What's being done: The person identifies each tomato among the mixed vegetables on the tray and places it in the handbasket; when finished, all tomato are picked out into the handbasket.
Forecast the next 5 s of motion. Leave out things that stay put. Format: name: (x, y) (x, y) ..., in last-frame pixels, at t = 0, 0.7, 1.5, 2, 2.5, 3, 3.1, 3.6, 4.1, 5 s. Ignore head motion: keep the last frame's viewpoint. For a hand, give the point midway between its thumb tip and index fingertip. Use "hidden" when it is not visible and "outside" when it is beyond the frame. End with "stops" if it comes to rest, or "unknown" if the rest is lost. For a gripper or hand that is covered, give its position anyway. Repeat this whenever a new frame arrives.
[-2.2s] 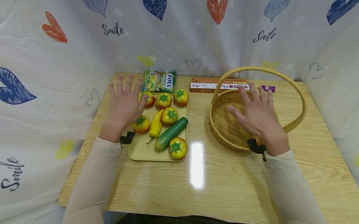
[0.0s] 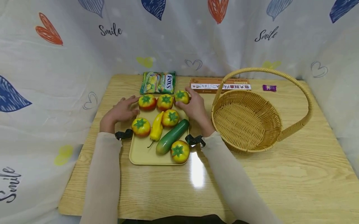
yellow-red tomato: (182, 98) (180, 94) (229, 117) (228, 118) (224, 120) (220, 124) stops
yellow-red tomato: (171, 118) (171, 118) (171, 118) (171, 118) (171, 118) (171, 118) (171, 118) (170, 117) (169, 116) (189, 122)
right hand: (180, 95) (178, 92) (228, 116) (228, 116) (226, 118) (202, 111) (193, 111) (163, 114) (169, 116) (190, 121)

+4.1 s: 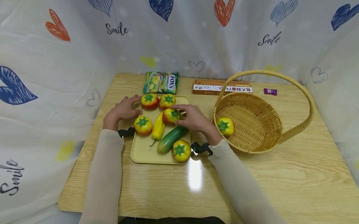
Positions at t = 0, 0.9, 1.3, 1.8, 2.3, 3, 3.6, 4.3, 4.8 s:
yellow-red tomato: (172, 116) (192, 122) (235, 131) (236, 136) (232, 129) stops
yellow-red tomato: (181, 151) (181, 151) (181, 151) (181, 151) (181, 151) (181, 151) (181, 151) (180, 153) (201, 146)
right hand: (171, 116) (193, 121) (235, 131) (235, 136) (229, 127) (208, 135) (181, 146) (182, 151) (203, 145)

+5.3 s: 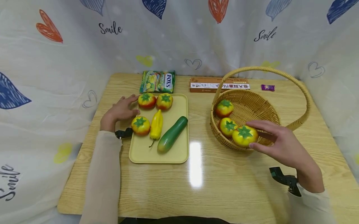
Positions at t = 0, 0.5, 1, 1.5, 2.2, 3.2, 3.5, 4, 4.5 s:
yellow-red tomato: (245, 136) (237, 135) (228, 128) stops
yellow-red tomato: (164, 102) (164, 102) (164, 102) (164, 102) (164, 102) (165, 102) (168, 105) (215, 122) (247, 137)
right hand: (247, 136) (237, 135) (228, 129) (224, 121) (169, 101) (164, 100) (168, 104) (216, 121) (246, 135)

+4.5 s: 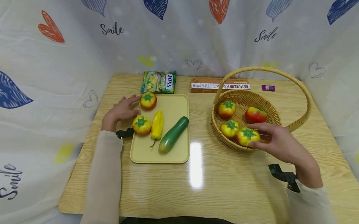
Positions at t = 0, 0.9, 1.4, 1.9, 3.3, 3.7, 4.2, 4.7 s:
yellow-red tomato: (248, 137) (228, 128) stops
yellow-red tomato: (148, 101) (148, 101) (148, 101) (148, 101) (148, 101) (155, 104) (210, 121) (248, 136)
right hand: (247, 135) (228, 127) (221, 122) (170, 105) (146, 99) (154, 103) (211, 121) (247, 135)

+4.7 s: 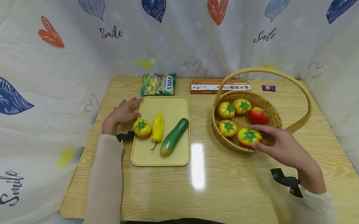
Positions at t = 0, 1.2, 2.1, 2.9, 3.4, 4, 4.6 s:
yellow-red tomato: (249, 137) (232, 133) stops
yellow-red tomato: (142, 129) (142, 129) (142, 129) (140, 126) (157, 119) (226, 111) (245, 116)
right hand: (248, 136) (230, 126) (152, 128) (136, 126) (155, 117) (225, 109) (244, 115)

